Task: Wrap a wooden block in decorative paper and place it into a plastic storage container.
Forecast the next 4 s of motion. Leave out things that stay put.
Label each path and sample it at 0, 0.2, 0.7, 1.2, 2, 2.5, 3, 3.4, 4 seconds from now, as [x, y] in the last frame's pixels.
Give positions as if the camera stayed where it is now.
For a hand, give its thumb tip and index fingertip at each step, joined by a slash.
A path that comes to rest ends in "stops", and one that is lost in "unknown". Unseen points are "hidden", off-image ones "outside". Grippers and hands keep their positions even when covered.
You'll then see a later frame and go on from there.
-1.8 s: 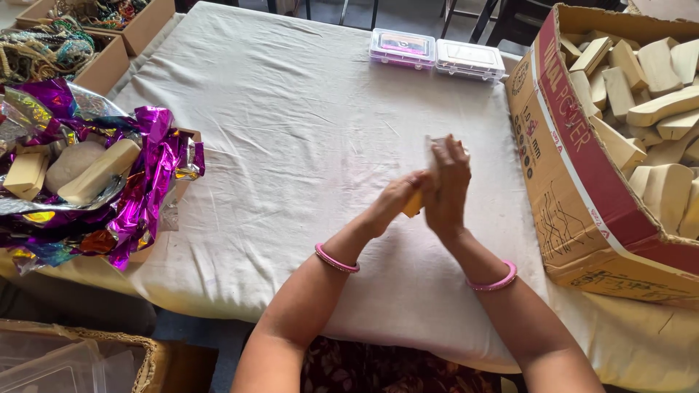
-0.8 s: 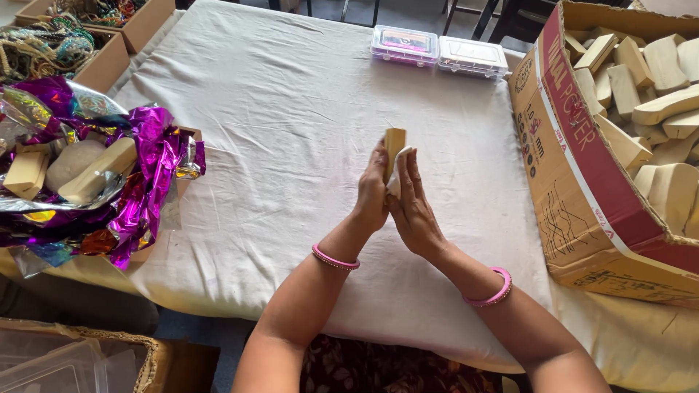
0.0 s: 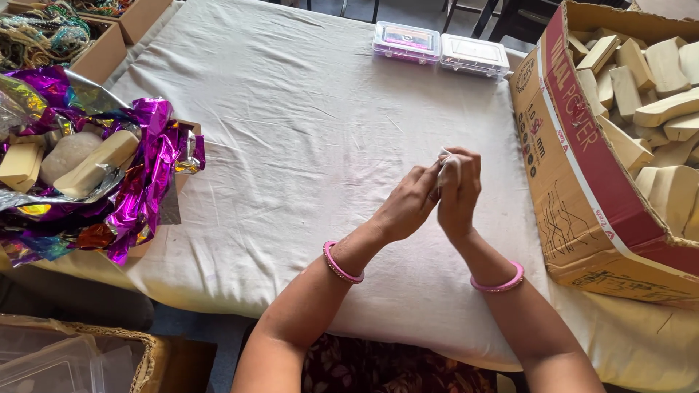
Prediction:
pair of pale wooden blocks: [438, 172] [449, 179] [432, 185] [429, 207] [385, 149] [432, 190] [435, 171] [428, 164] [389, 151]
small white cloth: [447, 165] [438, 159] [459, 159] [443, 171] [391, 180] [445, 151] [440, 189] [442, 158] [392, 190]
left hand: [440, 187]/[442, 158] [442, 195]/[447, 160] [429, 173]/[438, 155] [433, 183]/[441, 165] [370, 147]/[381, 134] [433, 174]/[436, 161] [438, 178]/[432, 150] [416, 166]/[426, 149] [369, 145]/[386, 129]
right hand: [451, 164]/[441, 161] [468, 154]/[436, 150] [449, 177]/[484, 139] [451, 171]/[440, 158] [387, 193]/[400, 157] [468, 153]/[442, 153] [460, 162]/[430, 160] [430, 177]/[459, 142] [391, 200]/[388, 181]

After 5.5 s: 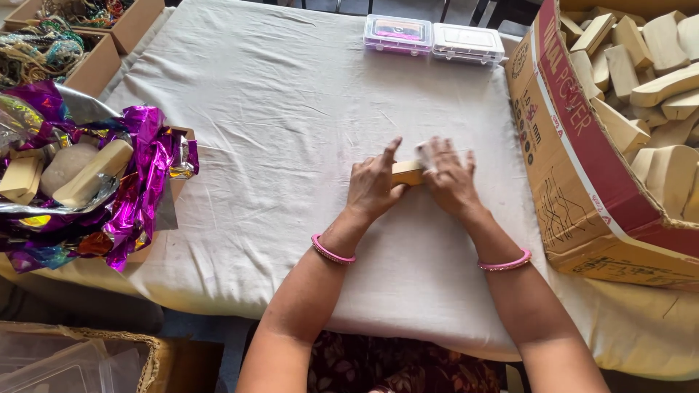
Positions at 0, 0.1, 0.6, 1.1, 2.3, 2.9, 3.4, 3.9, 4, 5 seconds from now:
pair of pale wooden blocks: [406, 172] [418, 169] [401, 144] [394, 140] [396, 142] [410, 140] [398, 148] [388, 156] [390, 154] [419, 204]
small white cloth: [426, 156] [445, 148] [391, 177] [399, 166] [382, 169] [386, 170] [390, 168] [394, 166] [386, 174] [454, 146]
left hand: [404, 188]/[397, 135] [405, 188]/[406, 149] [381, 150]/[399, 138] [382, 148]/[382, 128] [377, 150]/[400, 143] [384, 149]/[411, 139] [401, 185]/[398, 138] [375, 147]/[378, 131] [375, 150]/[390, 135] [414, 188]/[407, 146]
right hand: [424, 168]/[423, 143] [442, 160]/[457, 137] [384, 203]/[388, 158] [399, 183]/[410, 150] [388, 203]/[397, 153] [389, 192]/[383, 167] [402, 183]/[398, 166] [400, 176]/[401, 157] [399, 180]/[397, 157] [425, 153]/[437, 143]

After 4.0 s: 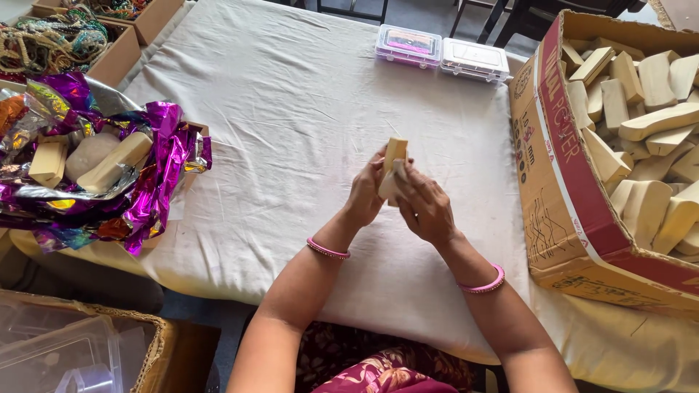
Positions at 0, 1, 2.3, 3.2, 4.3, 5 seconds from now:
pair of pale wooden blocks: [394, 162] [420, 212] [423, 170] [396, 177] [401, 171] [400, 165]
small white cloth: [390, 183] [460, 157] [478, 143] [403, 161] [414, 161] [414, 155]
left hand: [380, 157]/[396, 142] [417, 196]/[412, 154] [414, 189]/[423, 171] [409, 170]/[401, 155] [368, 353]/[379, 342] [388, 217]/[397, 181]
right hand: [402, 189]/[402, 167] [430, 162]/[443, 152] [457, 153]/[471, 132] [408, 183]/[410, 156] [409, 185]/[411, 157] [406, 179]/[409, 150]

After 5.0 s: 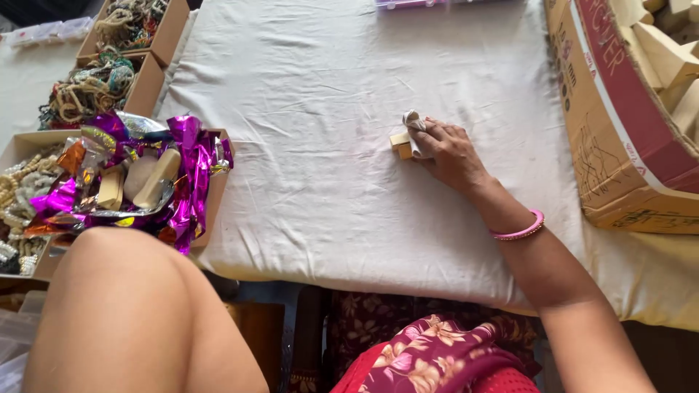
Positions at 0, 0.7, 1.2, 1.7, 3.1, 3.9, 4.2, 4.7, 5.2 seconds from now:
pair of pale wooden blocks: [403, 145] [434, 101] [422, 105] [432, 122] hidden [430, 131] [432, 135] [424, 147] [427, 114]
small white cloth: [416, 132] [448, 108] [406, 134] [409, 144] [447, 142] [445, 128] [463, 137] [438, 136] [429, 155]
left hand: [367, 214]/[374, 174] [428, 119]/[442, 109] [401, 119]/[425, 112] [417, 152]/[425, 115] [452, 152]/[451, 120] [423, 122]/[423, 99] [435, 142]/[417, 109] [428, 157]/[422, 108] [409, 123]/[418, 108]
right hand: [413, 159]/[410, 127] [436, 138]/[444, 106] [403, 178]/[407, 127] [407, 185]/[414, 134] [443, 140]/[445, 114] [436, 142]/[444, 117] [454, 148]/[454, 130] [441, 145]/[439, 123] [426, 151]/[421, 133]

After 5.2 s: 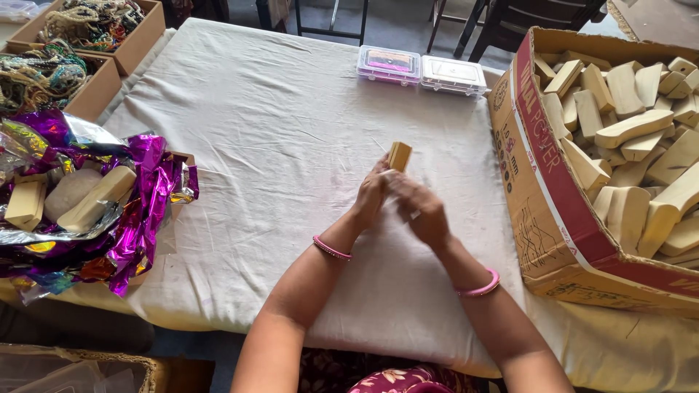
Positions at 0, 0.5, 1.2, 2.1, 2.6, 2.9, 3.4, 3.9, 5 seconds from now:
pair of pale wooden blocks: [399, 159] [402, 164] [407, 180] [416, 184] [398, 160] [394, 160] [390, 169] [416, 188] [388, 187]
small white cloth: [402, 196] [392, 191] [431, 171] [423, 162] [387, 189] [387, 192] [412, 188] [405, 176] [433, 187]
left hand: [383, 165]/[391, 152] [388, 168]/[398, 156] [393, 169]/[410, 162] [423, 201]/[418, 165] [379, 163]/[403, 162] [380, 165]/[403, 166] [382, 165]/[374, 146] [393, 191]/[388, 153] [101, 188]/[94, 179]
right hand: [400, 192]/[398, 175] [391, 197]/[387, 189] [436, 175]/[436, 157] [433, 174]/[426, 158] [381, 202]/[390, 168] [380, 210]/[388, 176] [398, 196]/[405, 173] [385, 201]/[382, 184] [307, 218]/[304, 211]

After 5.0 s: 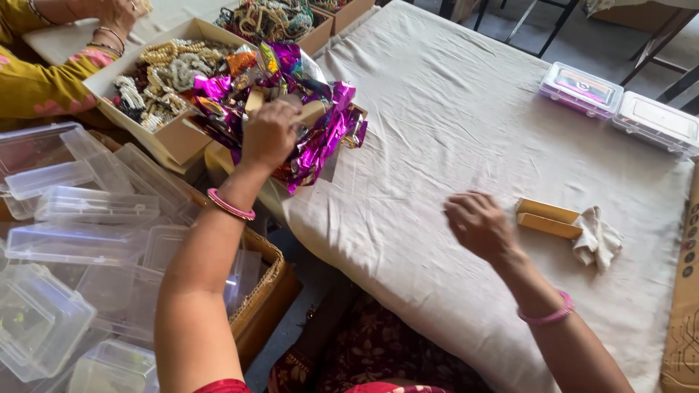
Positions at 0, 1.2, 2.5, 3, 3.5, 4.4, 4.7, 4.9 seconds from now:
pair of pale wooden blocks: [548, 219] [548, 219] [567, 214] [516, 202] [519, 219] [519, 220] [527, 217] [529, 217]
purple and silver foil sheet: hidden [338, 136] [476, 165] [505, 241] [500, 209] [520, 193] stops
left hand: [302, 121]/[300, 112] [322, 142]/[323, 135] [495, 210]/[492, 166] [504, 269]/[532, 234] [479, 238]/[497, 178] [497, 228]/[518, 207] [510, 231]/[517, 209] [508, 229]/[518, 208]
right hand: [445, 214]/[446, 206] [360, 146]/[359, 144] [549, 230]/[581, 211] [504, 221]/[536, 190] [510, 233]/[528, 201] [527, 233]/[540, 215] [527, 278]/[540, 244] [533, 253]/[536, 249]

